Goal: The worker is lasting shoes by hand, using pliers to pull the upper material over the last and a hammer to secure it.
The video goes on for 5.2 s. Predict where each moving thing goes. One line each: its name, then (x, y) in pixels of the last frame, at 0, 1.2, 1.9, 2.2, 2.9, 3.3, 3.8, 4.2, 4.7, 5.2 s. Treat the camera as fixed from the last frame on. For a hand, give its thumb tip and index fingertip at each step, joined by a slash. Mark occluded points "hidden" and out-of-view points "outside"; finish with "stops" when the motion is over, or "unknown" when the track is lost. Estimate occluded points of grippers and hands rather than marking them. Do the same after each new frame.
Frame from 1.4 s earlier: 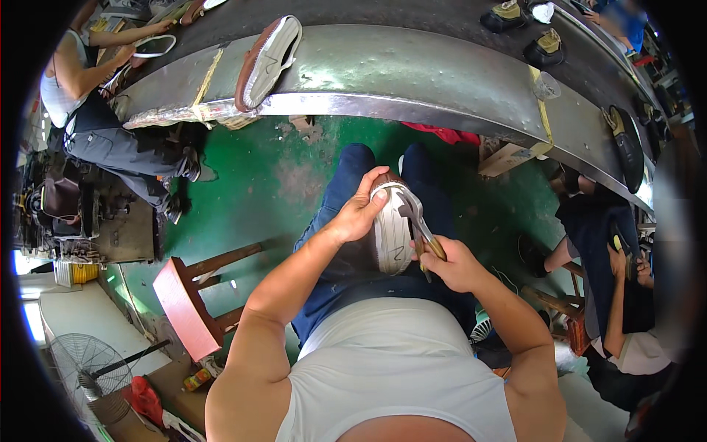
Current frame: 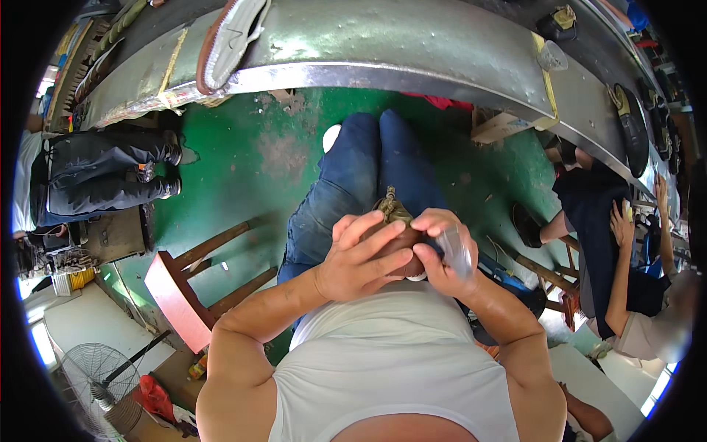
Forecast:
metal lasting pliers with hammer head: (455, 252) (430, 189) (413, 229) (403, 233) (437, 209) (423, 189) (412, 217) (461, 223) (424, 225) (410, 207)
brown leather shoe on a last: (398, 241) (389, 206) (402, 206) (398, 198) (407, 196) (405, 198) (403, 201) (397, 185) (391, 207) (392, 207)
left hand: (392, 271)/(409, 254) (371, 198)/(377, 193) (376, 215)/(380, 200) (364, 199)/(370, 192) (390, 214)/(395, 185) (392, 216)/(404, 191) (386, 238)/(377, 196) (394, 196)/(389, 148) (380, 213)/(376, 198) (370, 188)/(383, 181)
right hand: (413, 245)/(427, 222) (410, 220)/(412, 206) (433, 240)/(433, 222) (421, 249)/(420, 234) (448, 234)/(453, 232) (428, 202)/(436, 197) (423, 237)/(430, 230) (448, 245)/(447, 234) (436, 251)/(433, 226) (427, 230)/(436, 224)

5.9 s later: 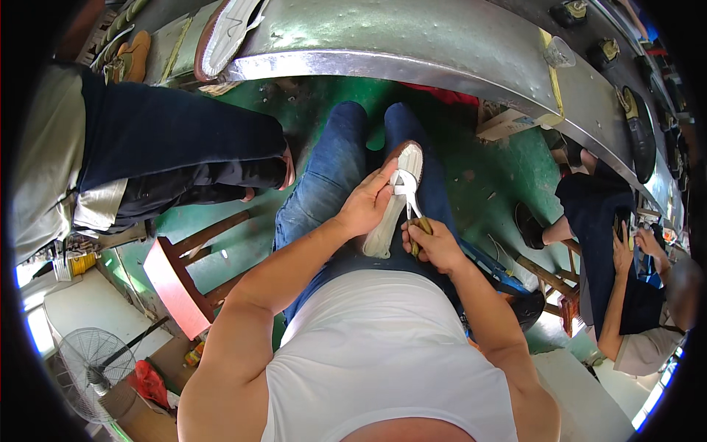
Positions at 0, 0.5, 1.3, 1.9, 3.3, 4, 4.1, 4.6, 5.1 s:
metal lasting pliers with hammer head: (413, 208) (430, 200) (403, 233) (414, 248) (438, 206) (436, 202) (440, 206) (404, 197) (408, 192)
brown leather shoe on a last: (392, 199) (391, 198) (392, 200) (396, 204) outside outside stops
brown leather shoe on a last: (228, 34) (228, 34) (228, 34) (228, 34) (228, 34) (295, 102) (344, 166) (374, 201) (377, 198)
left hand: (389, 187)/(390, 158) (389, 186)/(381, 157) (396, 190)/(395, 175) (391, 211)/(386, 180) outside (286, 47)/(292, 27) (333, 122)/(326, 86) (365, 168)/(366, 139) (373, 166)/(377, 141)
right hand: (411, 227)/(404, 227) (435, 202)/(430, 223) (423, 251)/(420, 230) (435, 260)/(432, 248) (445, 214)/(431, 227) (438, 217)/(431, 223) (433, 226)/(432, 225) (403, 224)/(398, 218) (416, 213)/(421, 203)

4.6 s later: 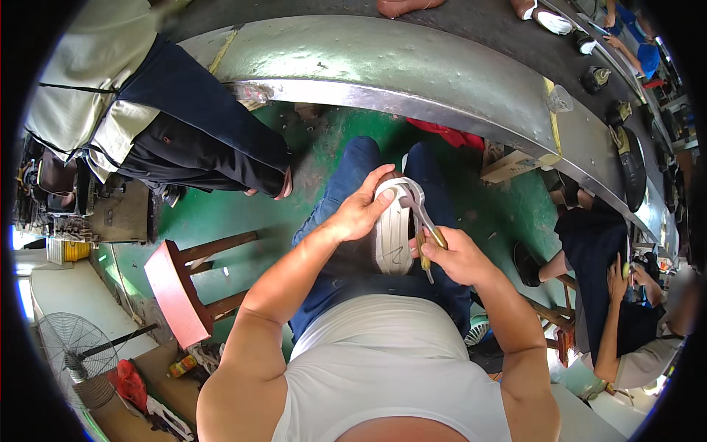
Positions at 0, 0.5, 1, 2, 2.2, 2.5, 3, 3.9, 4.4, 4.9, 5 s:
metal lasting pliers with hammer head: (423, 221) (425, 219) (433, 209) (440, 248) (430, 247) (417, 250) (432, 229) (434, 208) (465, 242) (442, 240) (440, 236)
brown leather shoe on a last: (394, 224) (396, 222) (405, 222) (418, 223) (422, 223) (413, 222) (418, 217) (411, 220) (412, 197) (404, 225) (406, 224)
left hand: (391, 192)/(392, 167) (397, 191)/(401, 170) (408, 198)/(406, 167) (401, 254)/(399, 210) (405, 256)/(402, 212) (387, 211)/(397, 210) (402, 222)/(405, 198) (396, 235)/(386, 211) (392, 213)/(387, 168) (396, 188)/(410, 202) (394, 193)/(409, 203)
right hand: (421, 244)/(416, 240) (431, 237)/(435, 230) (436, 226)/(439, 223) (447, 266)/(447, 248) (449, 258)/(448, 239) (430, 269)/(434, 260) (439, 249)/(441, 236) (435, 231)/(444, 231) (447, 261)/(450, 252) (450, 258)/(448, 245) (446, 257)/(444, 239)

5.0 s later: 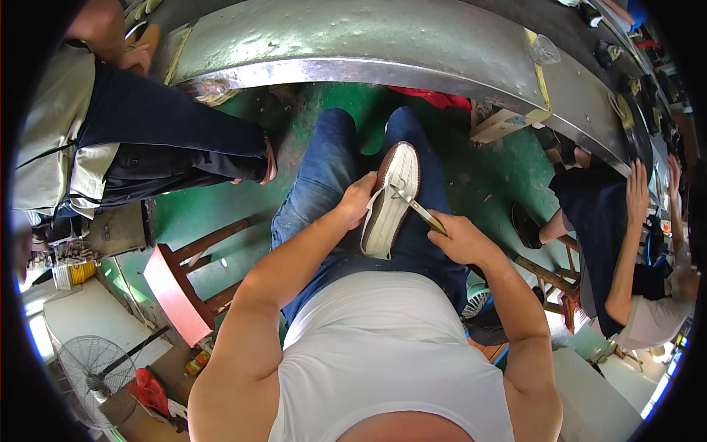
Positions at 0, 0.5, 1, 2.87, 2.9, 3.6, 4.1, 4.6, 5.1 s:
metal lasting pliers with hammer head: (423, 213) (403, 203) (418, 212) (432, 237) (432, 229) (421, 244) stops
brown leather shoe on a last: (390, 200) (385, 203) (387, 203) (397, 196) (398, 195) (388, 97) (386, 93) (382, 101) (389, 108)
left hand: (372, 171)/(390, 179) (371, 177)/(384, 177) (395, 179)/(392, 175) (392, 230)/(370, 187) (393, 230)/(369, 185) (345, 91)/(394, 93) (348, 80)/(399, 78) (347, 99)/(388, 102) (350, 105)/(388, 106)
right hand: (431, 235)/(429, 215) (412, 222)/(422, 219) (420, 228)/(412, 232) (439, 267)/(444, 265) (437, 257)/(441, 256) (428, 251)/(439, 241) (430, 196)/(439, 170) (385, 182)/(409, 122) (382, 185)/(411, 121)

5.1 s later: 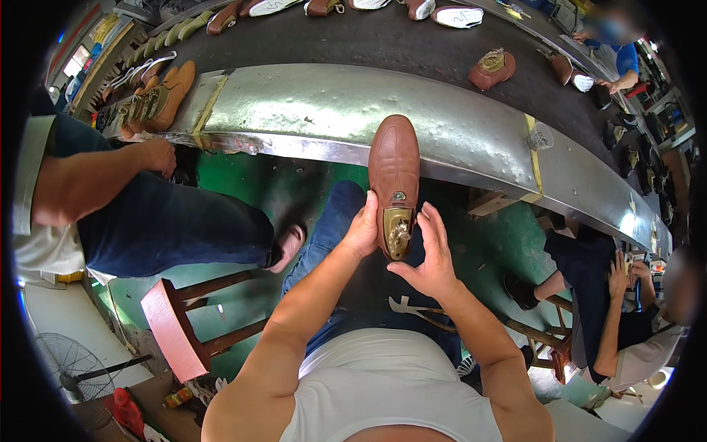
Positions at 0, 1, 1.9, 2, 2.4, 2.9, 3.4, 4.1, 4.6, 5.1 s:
metal lasting pliers with hammer head: (420, 313) (420, 313) (426, 316) (436, 315) (477, 233) (402, 77) (404, 97) (403, 94) (386, 74) (456, 263)
brown leather shoe on a last: (394, 186) (480, 56) stops
brown leather shoe on a last: (272, 6) (272, 6) (272, 6) (272, 6) (272, 6) (272, 6) (272, 6) outside (281, 90) (386, 272)
left hand: (365, 190)/(397, 190) (358, 239)/(363, 236) (300, 283)/(290, 286) (298, 292)/(286, 296) (307, 241)/(293, 230) (302, 62)/(296, 59) (263, 10)/(254, 24) (307, 8)/(298, 15) (272, 120)/(276, 103) (397, 287)/(389, 243)
right hand: (389, 265)/(418, 212) (454, 95)/(467, 85) (434, 340)/(437, 317) (442, 338)/(440, 317) (468, 268)/(461, 248) (416, 92)/(417, 73) (418, 100)/(414, 81) (416, 101)/(409, 79) (403, 86)/(403, 68) (443, 279)/(446, 271)

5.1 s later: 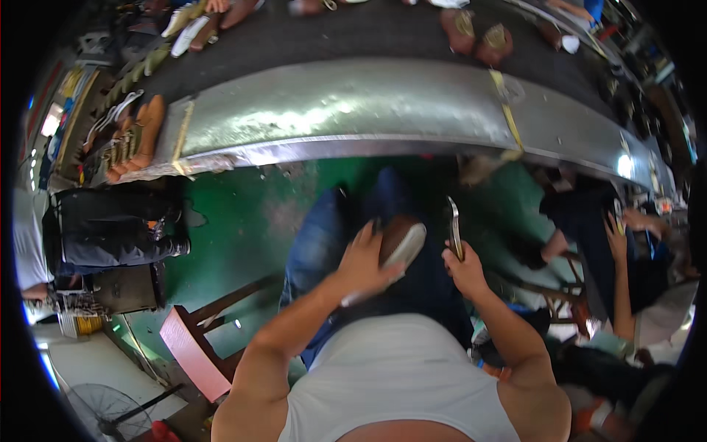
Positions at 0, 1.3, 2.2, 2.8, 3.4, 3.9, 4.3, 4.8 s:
metal lasting pliers with hammer head: (455, 232) (411, 244) (414, 235) (417, 332) (422, 321) (386, 281) (405, 189) (416, 224)
brown leather shoe on a last: (389, 254) (376, 269) (363, 282) (354, 281) (356, 286) (356, 271) (365, 234) (384, 254)
left hand: (400, 267)/(384, 224) (377, 226)/(378, 203) (378, 304)/(373, 270) (376, 317)/(379, 310) (375, 321)/(380, 312) (364, 291)/(356, 246) (373, 244)/(347, 211) (371, 227)/(369, 238)
right hand: (445, 250)/(447, 242) (417, 267)/(413, 263) (394, 268)/(396, 245) (381, 304)/(392, 300) (380, 303)/(390, 297) (374, 294)/(379, 262) (376, 233)/(392, 194) (403, 251)/(409, 240)

